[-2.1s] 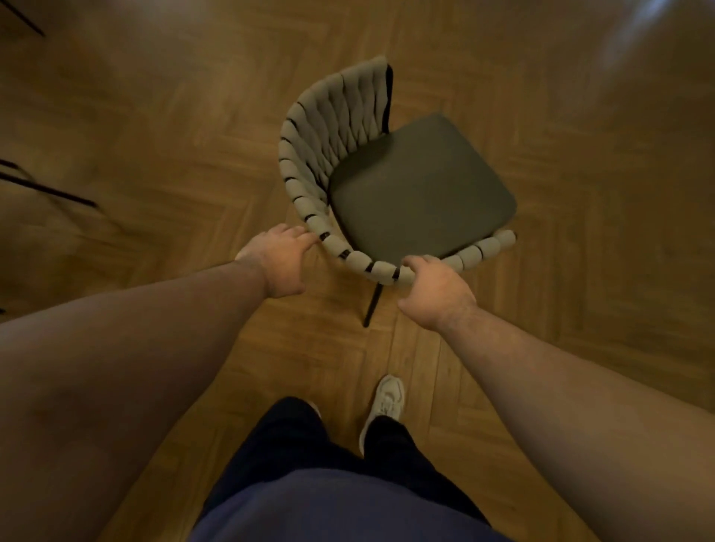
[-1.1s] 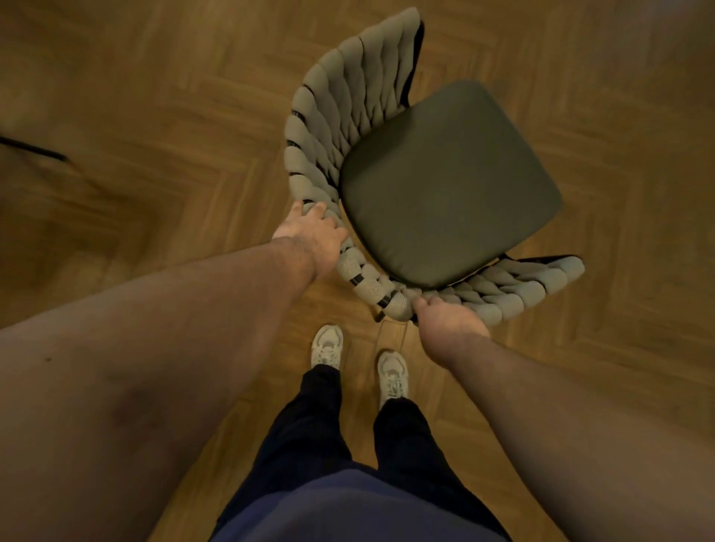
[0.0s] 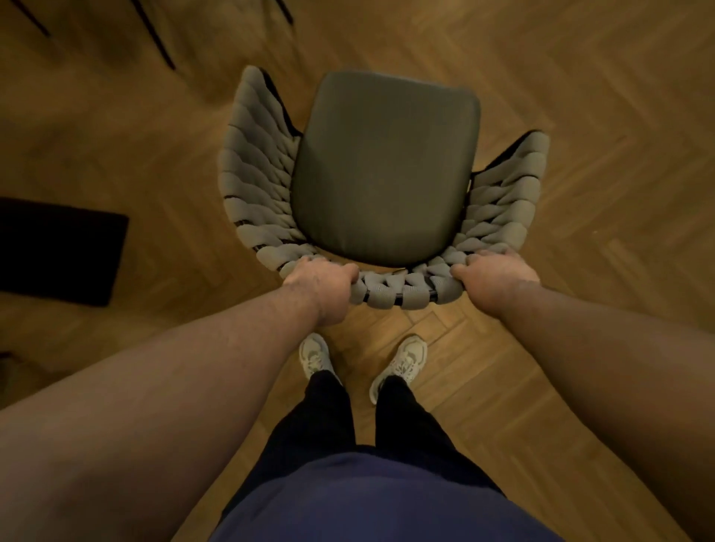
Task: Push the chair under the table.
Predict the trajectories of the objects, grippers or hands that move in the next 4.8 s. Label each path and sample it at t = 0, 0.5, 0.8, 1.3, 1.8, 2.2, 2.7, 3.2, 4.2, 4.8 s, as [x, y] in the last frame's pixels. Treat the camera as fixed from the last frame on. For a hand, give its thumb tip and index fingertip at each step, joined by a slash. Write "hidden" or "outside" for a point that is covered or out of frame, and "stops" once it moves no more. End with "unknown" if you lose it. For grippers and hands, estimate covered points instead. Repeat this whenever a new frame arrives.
woven chair with gray seat: [380, 196] [350, 191] [345, 191] [259, 225] [170, 280] [154, 283] [177, 266] [188, 276] [141, 260] [117, 163]
left hand: [340, 294]/[354, 274] [260, 280]/[272, 257] [257, 274]/[262, 266] [217, 344]/[226, 335] [158, 395]/[168, 390] [156, 384]/[168, 369] [206, 345]/[217, 336] [225, 356]/[232, 349] [208, 105]/[192, 98] outside
right hand: [471, 273]/[459, 272] [389, 296]/[368, 275] [384, 286]/[367, 275] [335, 269]/[327, 273] [238, 274]/[231, 280] [223, 257]/[215, 264] [243, 203]/[247, 210] [263, 218]/[263, 225] outside outside

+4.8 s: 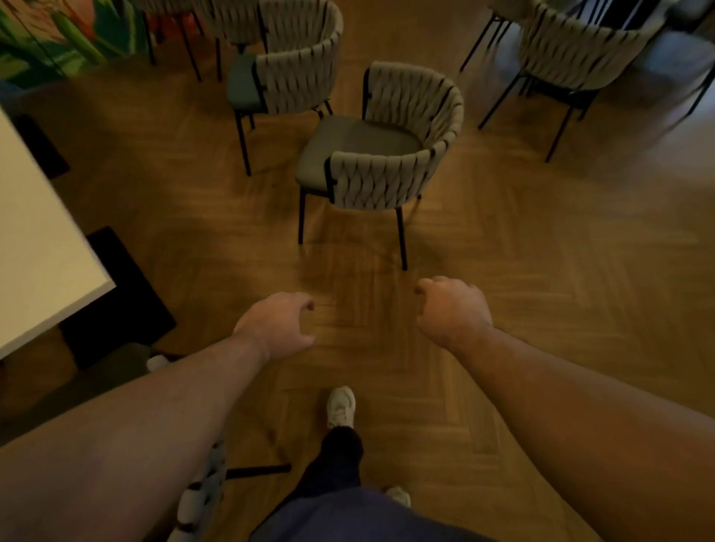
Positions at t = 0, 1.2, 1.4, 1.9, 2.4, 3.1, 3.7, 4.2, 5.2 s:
woven chair with gray seat: [380, 145] [380, 145] [395, 100] [393, 117] [389, 130] [337, 153] [284, 162] [252, 169] [235, 161]
left hand: [316, 335]/[313, 305] [417, 160]/[409, 138] [418, 152]/[408, 134] [437, 151]/[421, 140] [431, 154]/[431, 157] [383, 178]/[381, 178] [345, 160]/[340, 164] [314, 155]/[309, 158] [296, 145]/[286, 149]
right hand: [426, 305]/[417, 297] [477, 125]/[464, 126] [464, 115]/[452, 116] [461, 115]/[442, 114] [450, 125]/[437, 134] [396, 137]/[392, 149] [327, 124]/[328, 136] [289, 122]/[289, 136] [272, 115]/[272, 126]

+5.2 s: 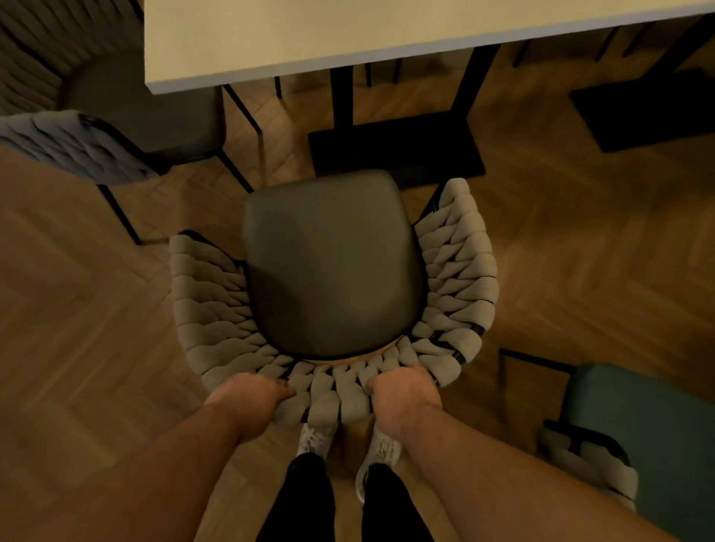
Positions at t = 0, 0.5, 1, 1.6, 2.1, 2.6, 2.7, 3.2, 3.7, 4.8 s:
woven chair with gray seat: [335, 291] [330, 287] [373, 288] [488, 377] stops
woven chair with teal seat: [637, 447] [637, 447] [637, 447] outside outside [697, 527] [684, 503] [648, 387] [642, 321] [607, 250]
left hand: [267, 397]/[303, 381] [267, 423]/[294, 392] [463, 465]/[519, 376] outside outside outside [560, 512]/[564, 522] [542, 426]/[545, 427] [584, 408]/[579, 401] [563, 333]/[568, 321]
right hand: [386, 395]/[379, 386] [390, 411]/[384, 393] outside/[607, 504] outside outside outside outside outside outside outside/[710, 310]

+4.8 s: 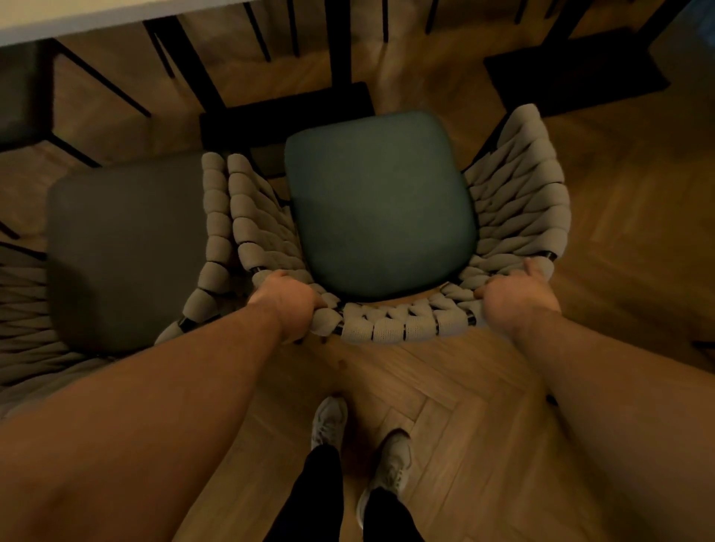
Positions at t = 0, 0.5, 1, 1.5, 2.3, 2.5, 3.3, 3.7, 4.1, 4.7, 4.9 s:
woven chair with teal seat: [391, 229] [379, 219] [444, 211] stops
left hand: [305, 322]/[325, 309] [349, 350]/[345, 327] [586, 459]/[606, 371] outside outside outside outside outside outside outside outside
right hand: [494, 299]/[482, 292] [509, 358]/[501, 306] outside outside outside outside outside outside outside outside outside

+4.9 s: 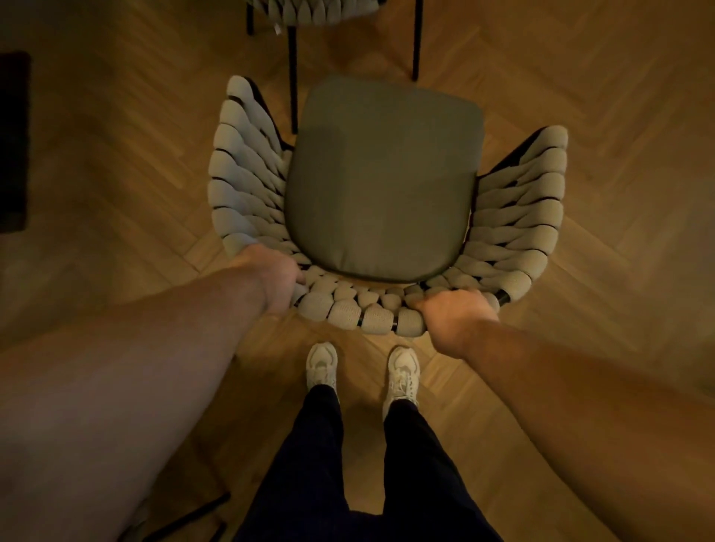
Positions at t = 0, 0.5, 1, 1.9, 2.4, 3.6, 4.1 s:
woven chair with gray seat: [382, 207] [286, 220] [175, 216] [9, 168] outside outside outside
left hand: [287, 310]/[309, 282] [262, 371]/[262, 337] [207, 336]/[194, 332] [102, 250]/[100, 245] [79, 229]/[73, 233] [95, 187]/[91, 186] [92, 151]/[83, 162]
right hand: [437, 318]/[416, 309] [391, 282]/[377, 286] [302, 211]/[278, 223] [117, 115]/[110, 138] [81, 105]/[71, 135] [93, 76]/[93, 94] [101, 26]/[57, 40]

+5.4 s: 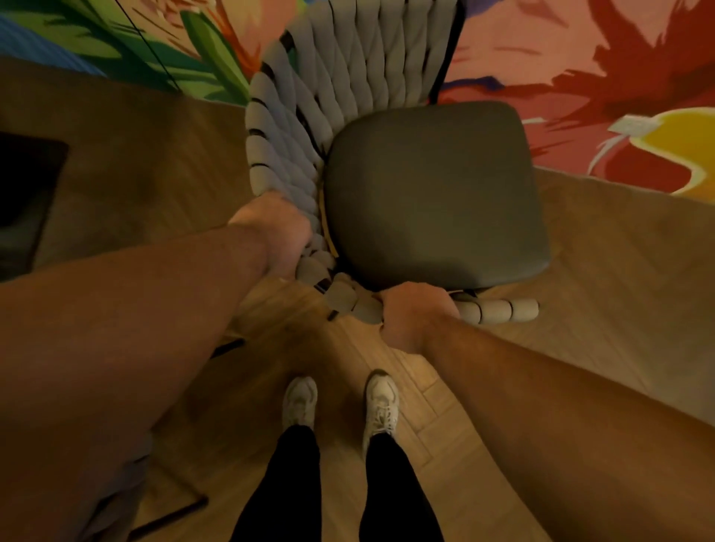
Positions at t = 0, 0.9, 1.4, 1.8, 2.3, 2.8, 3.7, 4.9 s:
woven chair with gray seat: [397, 190] [325, 214] [324, 226] [306, 245] [299, 248] [249, 233] [149, 134] [111, 113]
left hand: [297, 271]/[291, 255] [334, 380]/[326, 332] [227, 332]/[210, 309] [297, 377]/[270, 375] [254, 399]/[232, 375] [251, 381]/[242, 363] [220, 258]/[205, 256] [225, 204]/[197, 208]
right hand: [389, 318]/[377, 313] [452, 330]/[438, 310] [350, 354]/[333, 338] [421, 322]/[393, 311] [411, 331]/[385, 318] [380, 270]/[356, 265] [305, 119]/[277, 135] [251, 82]/[233, 98]

